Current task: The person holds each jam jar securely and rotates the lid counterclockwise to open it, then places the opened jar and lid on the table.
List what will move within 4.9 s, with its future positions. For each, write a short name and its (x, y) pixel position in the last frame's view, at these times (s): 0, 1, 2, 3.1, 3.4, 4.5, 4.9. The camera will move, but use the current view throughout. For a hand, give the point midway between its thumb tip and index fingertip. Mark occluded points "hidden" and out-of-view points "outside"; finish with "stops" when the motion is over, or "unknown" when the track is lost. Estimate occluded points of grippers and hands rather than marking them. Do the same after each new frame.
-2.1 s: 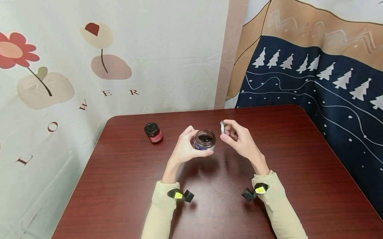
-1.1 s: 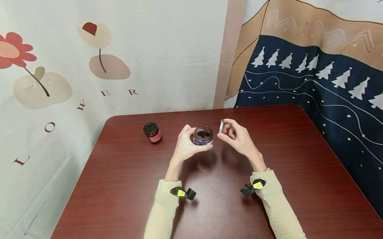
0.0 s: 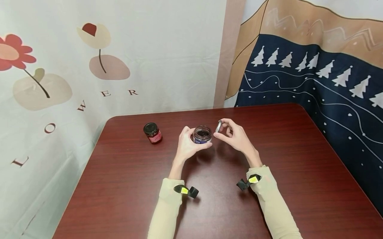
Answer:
silver jar lid with white inside: (218, 127) (217, 132) (217, 136) (215, 134) stops

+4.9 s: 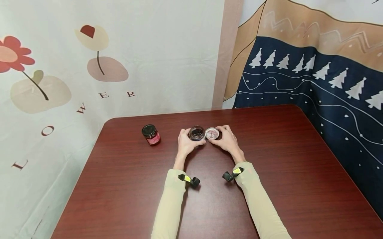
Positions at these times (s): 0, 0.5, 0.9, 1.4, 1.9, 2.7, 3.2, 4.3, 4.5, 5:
left hand: (195, 136) (195, 136) (194, 135) (193, 134) (191, 133) (189, 131) (189, 130) (180, 127) (179, 129) (175, 129)
right hand: (207, 134) (209, 132) (210, 132) (211, 132) (212, 132) (211, 128) (209, 126) (203, 123) (201, 123) (195, 125)

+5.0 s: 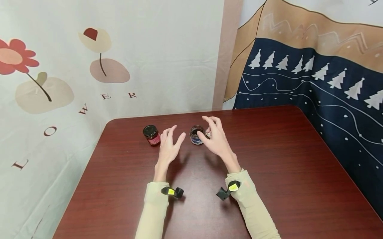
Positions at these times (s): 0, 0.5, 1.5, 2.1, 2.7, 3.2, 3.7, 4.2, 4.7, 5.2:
left hand: (175, 130) (170, 131) (164, 129) (157, 128) (150, 129) (147, 130) (145, 131) (144, 131) (143, 133) (141, 135)
right hand: (195, 125) (189, 127) (182, 130) (177, 130) (171, 131) (164, 129) (160, 129) (157, 130) (154, 130) (152, 131)

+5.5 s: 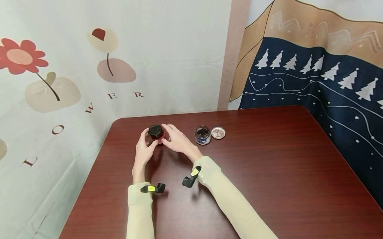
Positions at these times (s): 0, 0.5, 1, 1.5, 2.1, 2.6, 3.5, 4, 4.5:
red-label jam jar with black lid: (157, 134) (156, 135) (156, 135) (157, 137) (157, 139) (157, 140) (157, 143) stops
left hand: (147, 135) (146, 135) (145, 137) (149, 139) (151, 141) (154, 143) (157, 146) (156, 148) (157, 150)
right hand: (156, 132) (153, 133) (153, 134) (153, 135) (153, 137) (152, 140) (150, 143) stops

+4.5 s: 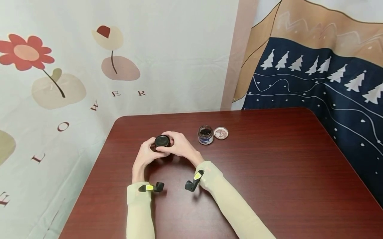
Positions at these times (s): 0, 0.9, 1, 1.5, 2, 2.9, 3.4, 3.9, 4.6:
red-label jam jar with black lid: (162, 143) (164, 143) (165, 142) (167, 143) (171, 144) (178, 144) (183, 143) (188, 143) (195, 143)
left hand: (160, 148) (162, 149) (163, 149) (165, 150) (168, 150) (176, 152) (181, 151) (186, 151) (191, 151)
right hand: (153, 144) (156, 143) (156, 143) (159, 144) (162, 144) (169, 145) (174, 143) (179, 142) (187, 142)

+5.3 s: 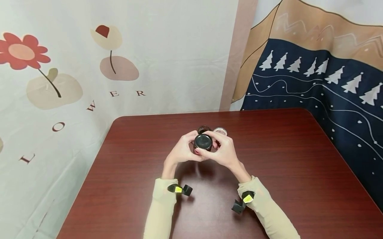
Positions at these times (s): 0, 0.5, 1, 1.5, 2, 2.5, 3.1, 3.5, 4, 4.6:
red-label jam jar with black lid: (203, 145) (208, 145) (211, 145) (212, 144) (213, 142) (215, 142) (216, 143) (216, 144) (215, 145) (215, 148)
left hand: (201, 151) (205, 152) (210, 152) (209, 151) (209, 147) (211, 147) (213, 149) (214, 151) (213, 155) (213, 156)
right hand: (196, 143) (202, 144) (205, 143) (206, 141) (207, 138) (208, 138) (208, 139) (208, 140) (206, 143) (206, 145)

